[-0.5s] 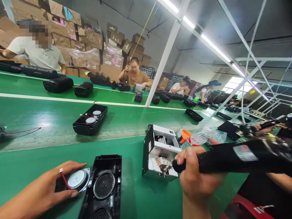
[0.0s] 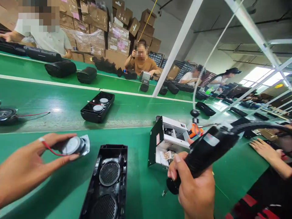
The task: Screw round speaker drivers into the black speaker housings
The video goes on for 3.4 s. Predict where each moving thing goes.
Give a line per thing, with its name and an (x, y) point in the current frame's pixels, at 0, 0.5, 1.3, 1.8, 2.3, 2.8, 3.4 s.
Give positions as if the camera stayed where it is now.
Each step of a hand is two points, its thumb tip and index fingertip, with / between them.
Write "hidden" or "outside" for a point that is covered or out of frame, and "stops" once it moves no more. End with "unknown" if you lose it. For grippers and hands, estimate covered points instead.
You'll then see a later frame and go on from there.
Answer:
round silver speaker driver: (94, 174) (108, 185) (111, 176) (112, 174) (112, 174) (112, 174) (111, 172)
black electric screwdriver: (201, 155) (178, 161) (151, 130) (158, 130) (155, 127) (151, 127) (141, 130)
right hand: (174, 153)/(185, 143) (181, 143)/(174, 160) (129, 132)/(143, 116) (126, 140)/(130, 132) (121, 140)/(124, 137) (122, 137)/(134, 124) (118, 140)/(127, 137)

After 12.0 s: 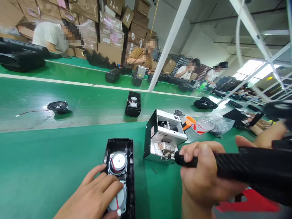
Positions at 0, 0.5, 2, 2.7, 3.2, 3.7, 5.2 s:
round silver speaker driver: (118, 162) (118, 162) (118, 162) (118, 162) (101, 172) (77, 186) outside
round silver speaker driver: (117, 198) (120, 183) (118, 186) (120, 187) (122, 189) (108, 183) (114, 180)
black speaker housing: (119, 179) (119, 179) (119, 179) (119, 179) (122, 178) (93, 183) (109, 200)
black electric screwdriver: (237, 165) (235, 146) hidden hidden (286, 201) (201, 134) (168, 142)
left hand: (106, 205)/(121, 196) (112, 191)/(125, 183) (115, 195)/(124, 187) (113, 195)/(124, 189) (131, 173)/(140, 167) (108, 156)/(107, 159) (96, 194)/(108, 159)
right hand: (205, 145)/(241, 142) (192, 136)/(214, 129) unknown

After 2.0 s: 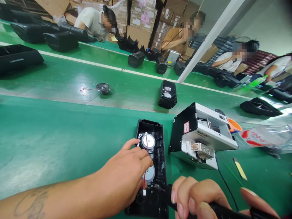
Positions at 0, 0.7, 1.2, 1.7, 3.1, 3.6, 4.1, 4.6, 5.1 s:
round silver speaker driver: (147, 142) (147, 142) (131, 151) (112, 162) (135, 198) stops
round silver speaker driver: (148, 172) (151, 174) (153, 177) (140, 167) (148, 165) stops
black speaker housing: (149, 167) (149, 167) (151, 165) (124, 160) (138, 181) (138, 182) (138, 184) (136, 171) (142, 176)
black electric screwdriver: hidden hidden hidden outside (235, 146) (221, 139) (202, 145) hidden outside
left hand: (141, 178)/(150, 174) (140, 177)/(150, 176) (158, 163)/(167, 160) (136, 140)/(134, 142) (124, 171)/(138, 143) (125, 169)/(137, 144) (130, 167)/(137, 144) (127, 150)/(132, 135) (129, 191)/(152, 192)

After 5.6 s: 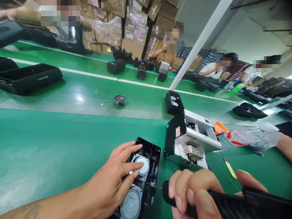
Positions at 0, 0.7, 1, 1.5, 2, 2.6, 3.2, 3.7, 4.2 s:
black electric screwdriver: (230, 204) (216, 191) (221, 188) (274, 206) outside outside (222, 198) (218, 195) (215, 194)
left hand: (131, 169)/(147, 167) (132, 168)/(147, 168) (131, 167)/(147, 165) (131, 164)/(142, 146) (130, 159)/(138, 145) (130, 156)/(140, 144) (129, 160)/(140, 144) (129, 159)/(141, 144) (133, 158)/(143, 145)
right hand: (201, 184)/(195, 204) (181, 171)/(208, 159) (180, 172)/(200, 161) unknown

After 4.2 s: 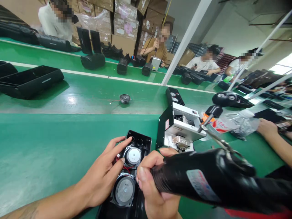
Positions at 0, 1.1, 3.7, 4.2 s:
black electric screwdriver: (192, 175) (270, 167) hidden hidden
left hand: (122, 153)/(133, 139) (112, 141)/(118, 132) (113, 147)/(121, 134) (113, 147)/(121, 134)
right hand: (140, 172)/(142, 164) (218, 143)/(264, 133) unknown

